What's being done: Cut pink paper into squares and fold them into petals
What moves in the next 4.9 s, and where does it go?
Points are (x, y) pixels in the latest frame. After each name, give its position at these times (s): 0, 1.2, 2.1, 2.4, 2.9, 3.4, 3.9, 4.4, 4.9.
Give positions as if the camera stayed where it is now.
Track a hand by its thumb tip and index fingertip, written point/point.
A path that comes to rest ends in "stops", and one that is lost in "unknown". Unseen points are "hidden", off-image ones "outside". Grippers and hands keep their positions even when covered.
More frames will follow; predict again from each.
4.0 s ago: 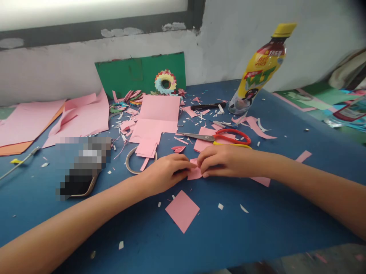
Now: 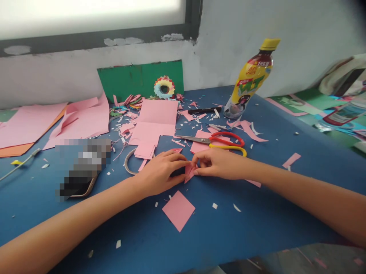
pink paper folded into a petal: (189, 172) (190, 170) (185, 160) stops
left hand: (189, 177)/(192, 168) (184, 172)/(187, 175) (184, 161)/(184, 161) (185, 165)/(185, 162) (183, 161)/(186, 160) (190, 163)/(187, 164) (187, 163)/(183, 163) (186, 164)/(186, 162) (184, 163)/(183, 156)
right hand: (197, 172)/(195, 172) (198, 170)/(196, 175) (191, 160)/(187, 160) (190, 164)/(186, 164) (192, 159)/(187, 159) (188, 159)/(186, 158) (188, 163)/(185, 154) (191, 161)/(194, 163) (188, 161)/(186, 154)

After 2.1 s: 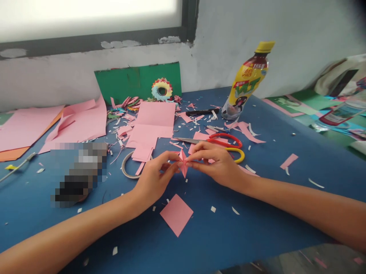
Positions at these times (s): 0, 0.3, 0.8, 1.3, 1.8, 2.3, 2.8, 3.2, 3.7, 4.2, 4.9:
left hand: (181, 164)/(182, 164) (182, 168)/(183, 165) (180, 165)/(184, 164) (187, 166)/(185, 167) (185, 167)/(181, 167) (184, 167)/(184, 165) (182, 166)/(181, 159) (186, 171)/(187, 165) (184, 170)/(184, 167) (184, 165)/(183, 158) (182, 161)/(183, 162)
right hand: (189, 163)/(184, 163) (188, 168)/(183, 167) (190, 162)/(184, 162) (186, 162)/(184, 161) (186, 166)/(183, 157) (188, 165)/(191, 166) (186, 165)/(183, 157) (185, 166)/(185, 170) (184, 167)/(183, 171) (185, 173)/(181, 162) (185, 165)/(178, 158)

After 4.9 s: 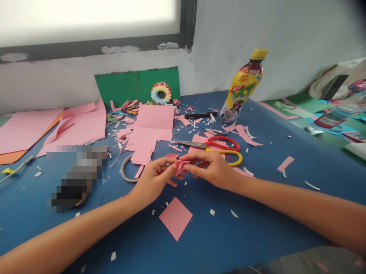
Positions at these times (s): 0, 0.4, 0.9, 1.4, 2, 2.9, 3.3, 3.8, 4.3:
pink paper folded into a petal: (181, 167) (184, 169) (187, 161) (183, 154) stops
small pink paper square: (176, 218) (176, 218) (176, 218) (177, 219) (176, 181) (181, 171) (184, 175) (185, 178) (185, 181)
left hand: (181, 164)/(182, 164) (182, 172)/(182, 176) (169, 161)/(175, 162) (172, 211)/(184, 194) (182, 184)/(177, 178) (174, 159)/(174, 164) (177, 166)/(177, 171) (173, 157)/(170, 167) (177, 174)/(173, 173)
right hand: (184, 168)/(178, 161) (186, 169)/(180, 168) (189, 158)/(185, 158) (189, 158)/(185, 148) (182, 181)/(183, 176) (184, 171)/(189, 168) (183, 171)/(189, 171) (184, 174)/(191, 174) (185, 177)/(191, 177)

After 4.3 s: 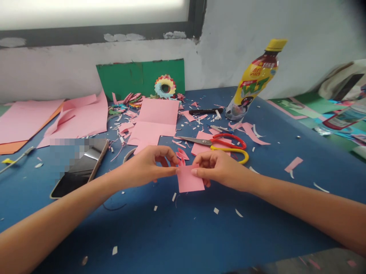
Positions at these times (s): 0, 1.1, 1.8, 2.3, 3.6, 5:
small pink paper square: (190, 178) (183, 171) (183, 180) (184, 180) (186, 180) (187, 180)
left hand: (182, 171)/(177, 169) (176, 159)/(177, 155) (174, 178)/(182, 182) (180, 180)/(185, 182) (177, 183)/(176, 187) (187, 181)/(182, 179)
right hand: (190, 174)/(196, 174) (188, 167)/(193, 168) (199, 183)/(190, 184) (199, 185)/(190, 186) (204, 187)/(200, 184) (191, 179)/(190, 178)

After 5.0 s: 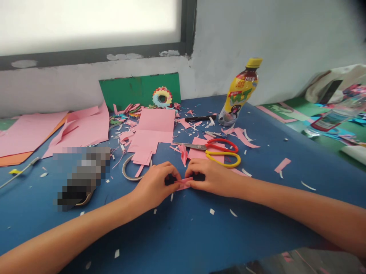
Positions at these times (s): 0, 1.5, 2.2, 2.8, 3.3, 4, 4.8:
small pink paper square: (184, 183) (186, 186) (184, 170) (187, 186) stops
left hand: (185, 184)/(180, 182) (184, 184)/(186, 188) (184, 177)/(184, 169) (181, 181)/(175, 188) (178, 179)/(176, 180) (183, 185)/(185, 185) (183, 187)/(185, 187)
right hand: (188, 182)/(188, 182) (190, 181)/(191, 186) (185, 172)/(185, 178) (190, 177)/(197, 182) (189, 177)/(196, 181) (190, 185)/(188, 185) (189, 188)/(189, 187)

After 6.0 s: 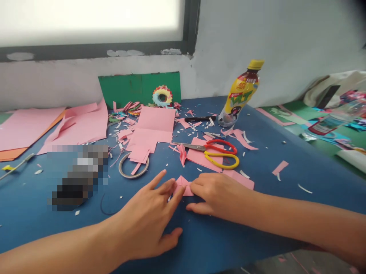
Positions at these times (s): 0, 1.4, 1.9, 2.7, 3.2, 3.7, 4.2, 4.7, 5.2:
small pink paper square: (183, 187) (184, 184) (180, 182) (180, 184) (180, 184) (182, 184) (180, 184) (183, 181) (183, 175)
left hand: (183, 225)/(187, 189) (176, 178)/(180, 175) (173, 175)/(177, 176) (171, 184)/(175, 188) (172, 187)/(177, 191) (162, 183)/(174, 186) (184, 186)/(177, 185) (175, 177)/(178, 180) (175, 170)/(178, 169)
right hand: (191, 207)/(196, 196) (189, 176)/(190, 179) (185, 176)/(186, 176) (191, 186)/(184, 189) (189, 191)/(183, 190) (196, 197)/(195, 192) (183, 181)/(184, 180) (187, 179)/(190, 187) (192, 172)/(193, 178)

